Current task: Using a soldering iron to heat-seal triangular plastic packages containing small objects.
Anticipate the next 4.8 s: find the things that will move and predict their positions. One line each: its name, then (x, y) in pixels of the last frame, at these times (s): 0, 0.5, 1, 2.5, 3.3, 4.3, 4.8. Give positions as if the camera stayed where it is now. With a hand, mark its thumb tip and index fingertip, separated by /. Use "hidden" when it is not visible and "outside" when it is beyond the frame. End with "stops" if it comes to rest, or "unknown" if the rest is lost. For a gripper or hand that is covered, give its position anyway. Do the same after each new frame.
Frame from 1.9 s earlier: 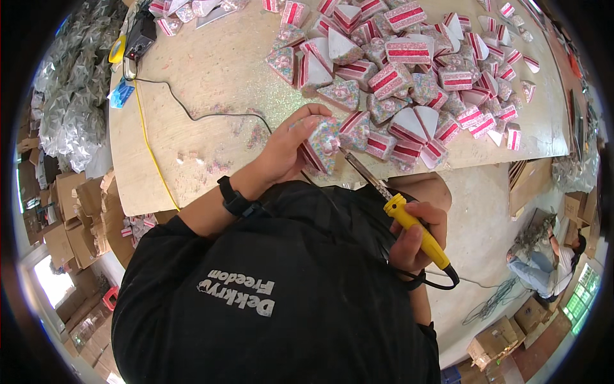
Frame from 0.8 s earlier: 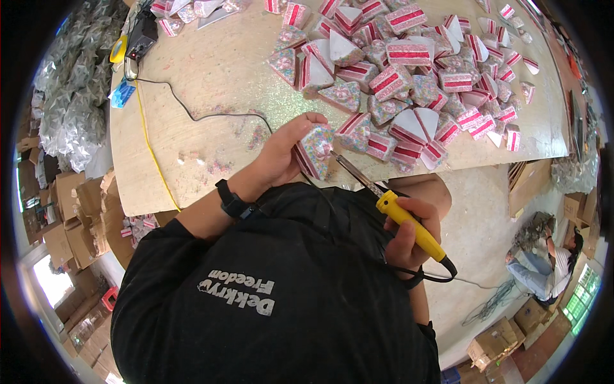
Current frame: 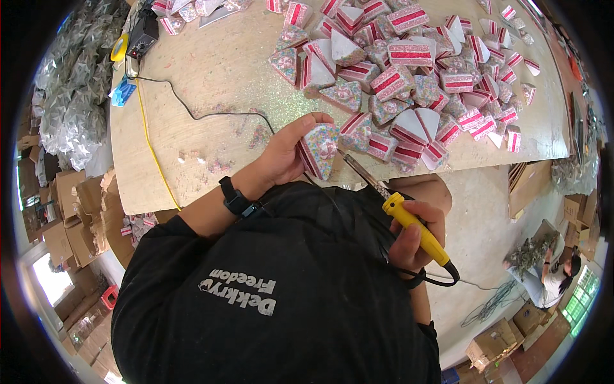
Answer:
yellow soldering iron: (406, 218) (407, 218) (416, 213) (398, 225) (418, 220) (476, 70) (482, 46)
left hand: (310, 117)/(331, 121) (312, 117)/(332, 121) (305, 116)/(327, 120) (138, 229)/(134, 235) (187, 203)/(175, 213) (189, 194)/(192, 206) (193, 200)/(201, 210)
right hand: (411, 226)/(410, 204) (415, 227)/(411, 204) (429, 220)/(421, 199) (412, 227)/(401, 209) (429, 228)/(429, 204) (463, 72)/(464, 60) (467, 58)/(464, 43)

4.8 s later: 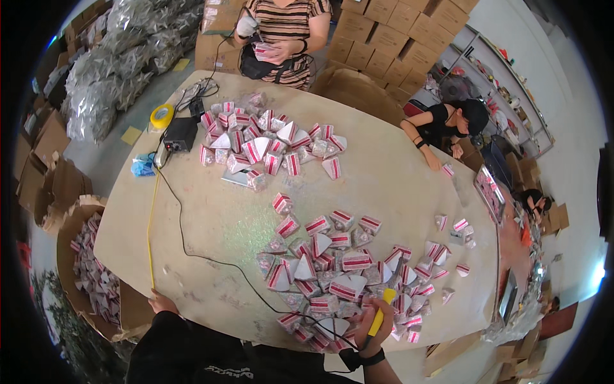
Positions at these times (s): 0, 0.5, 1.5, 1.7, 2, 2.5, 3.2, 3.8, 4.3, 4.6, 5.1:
yellow soldering iron: (385, 304) (378, 308) (343, 318) (348, 320) (345, 321) (383, 337) (374, 330) (380, 339) (393, 336) (399, 341) (448, 338)
blue round stool: hidden hidden hidden hidden hidden (199, 361) (202, 370) (216, 366) (216, 361) (210, 360) (210, 360)
left hand: (152, 289)/(153, 298) (160, 311)/(145, 307) (204, 282)/(190, 275) (210, 271)/(195, 264) (213, 240)/(198, 232) (215, 220)/(199, 212) (203, 369)/(195, 375) (198, 373)/(190, 372) (225, 383)/outside outside outside/(238, 381)
right hand: (370, 310)/(374, 301) (366, 318)/(369, 309) (327, 333)/(331, 320) (332, 335)/(335, 321) (332, 334)/(333, 323) (370, 340)/(376, 333) (368, 331)/(371, 320) (369, 323)/(372, 312) (388, 336)/(392, 326) (392, 340)/(398, 330) (436, 341)/(446, 329)

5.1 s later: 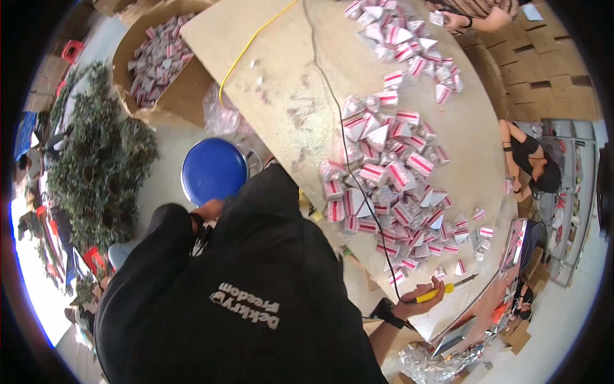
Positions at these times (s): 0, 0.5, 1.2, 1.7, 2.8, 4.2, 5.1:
yellow soldering iron: (438, 292) (448, 330) (417, 234) (431, 211) (411, 166) (365, 138) (364, 122)
triangular cake-slice package: (332, 171) (332, 171) (356, 110) (343, 86) (379, 35) (347, 36) (347, 30)
left hand: (225, 213)/(223, 208) (238, 149)/(231, 147) (348, 120)/(350, 100) (336, 99)/(335, 79) (364, 46)/(375, 35) (355, 34)/(358, 41) (361, 36)/(359, 31)
right hand: (430, 285)/(443, 282) (437, 328)/(453, 322) (399, 248)/(423, 233) (418, 223)/(432, 211) (407, 171)/(416, 162) (362, 137)/(373, 132) (356, 120)/(372, 118)

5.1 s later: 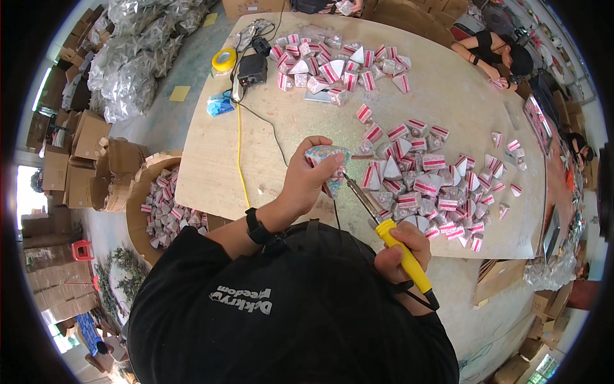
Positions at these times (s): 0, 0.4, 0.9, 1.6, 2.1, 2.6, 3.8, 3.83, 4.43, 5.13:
yellow soldering iron: (395, 242) (394, 241) (395, 240) (405, 239) (390, 239) (388, 242) (384, 237) (384, 238) (394, 234) (437, 196)
triangular cake-slice package: (329, 165) (327, 166) (324, 162) (326, 170) (324, 171) (318, 165) (319, 168) (319, 169) (309, 170) hidden
left hand: (340, 157)/(330, 143) (337, 157)/(328, 144) (339, 160)/(326, 143) (327, 151)/(332, 150) (329, 154)/(328, 147) (329, 161)/(321, 146) (322, 154)/(321, 146) (323, 154)/(322, 146) (310, 150)/(314, 151) (198, 189)/(181, 190)
right hand: (392, 248)/(397, 232) (389, 248)/(395, 231) (386, 242)/(392, 228) (401, 245)/(407, 225) (381, 245)/(389, 225) (379, 246)/(386, 228) (375, 242)/(381, 223) (375, 242)/(382, 223) (395, 243)/(400, 219) (439, 196)/(447, 181)

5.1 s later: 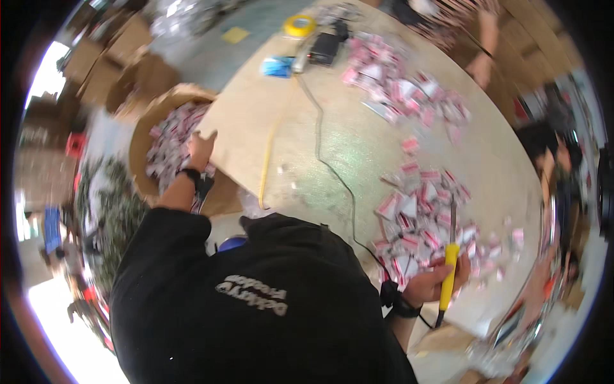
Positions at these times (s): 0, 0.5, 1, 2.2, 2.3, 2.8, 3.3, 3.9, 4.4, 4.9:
yellow soldering iron: (450, 264) (439, 307) (440, 285) (397, 278) (396, 278) (394, 277) (393, 278) (394, 275) (392, 274) (390, 270)
triangular cake-slice package: hidden hidden (358, 171) (368, 172) (371, 172) (368, 174) (367, 173) (365, 176) (359, 179) (359, 177)
left hand: (221, 137)/(203, 130) (390, 189)/(402, 175) (367, 170)/(363, 161) (372, 150)/(376, 153) (376, 152)/(377, 153) (377, 158)/(375, 154) (378, 163)/(375, 155) (376, 164)/(375, 160) (367, 157)/(371, 166) (369, 162)/(369, 160)
right hand: (453, 266)/(463, 256) (437, 308)/(451, 303) (437, 284)/(452, 276) (389, 281)/(405, 265) (390, 281)/(404, 264) (388, 278)/(402, 263) (388, 279)/(399, 265) (385, 273)/(401, 261) (383, 274)/(399, 261) (380, 268)/(396, 257)

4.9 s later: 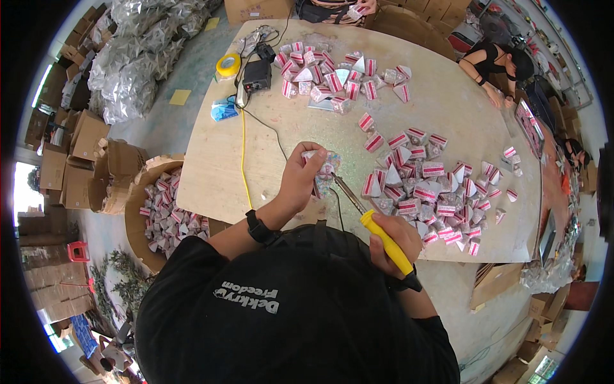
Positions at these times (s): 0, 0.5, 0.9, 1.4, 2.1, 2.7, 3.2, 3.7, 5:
yellow soldering iron: (379, 231) (379, 231) (382, 235) (379, 230) (397, 227) (444, 224) (467, 254) (443, 220) (433, 263)
triangular cake-slice package: (324, 170) (321, 168) (324, 172) (319, 167) (260, 157) hidden hidden hidden hidden
triangular cake-slice package: (371, 185) (371, 185) (371, 185) (371, 185) (371, 185) (371, 185) (379, 179) (341, 189) (326, 210)
left hand: (321, 151)/(322, 150) (325, 155)/(320, 148) (317, 151)/(324, 153) (325, 153)/(321, 147) (267, 156)/(256, 148) (278, 182)/(260, 165) (377, 191)/(367, 168) (334, 172)/(348, 179) (307, 192)/(332, 178)
right hand: (370, 234)/(378, 217) (373, 233)/(380, 217) (376, 239)/(384, 221) (371, 233)/(379, 216) (392, 231)/(398, 212) (441, 231)/(454, 212) (467, 258)/(475, 245) (443, 227)/(451, 210) (435, 267)/(439, 251)

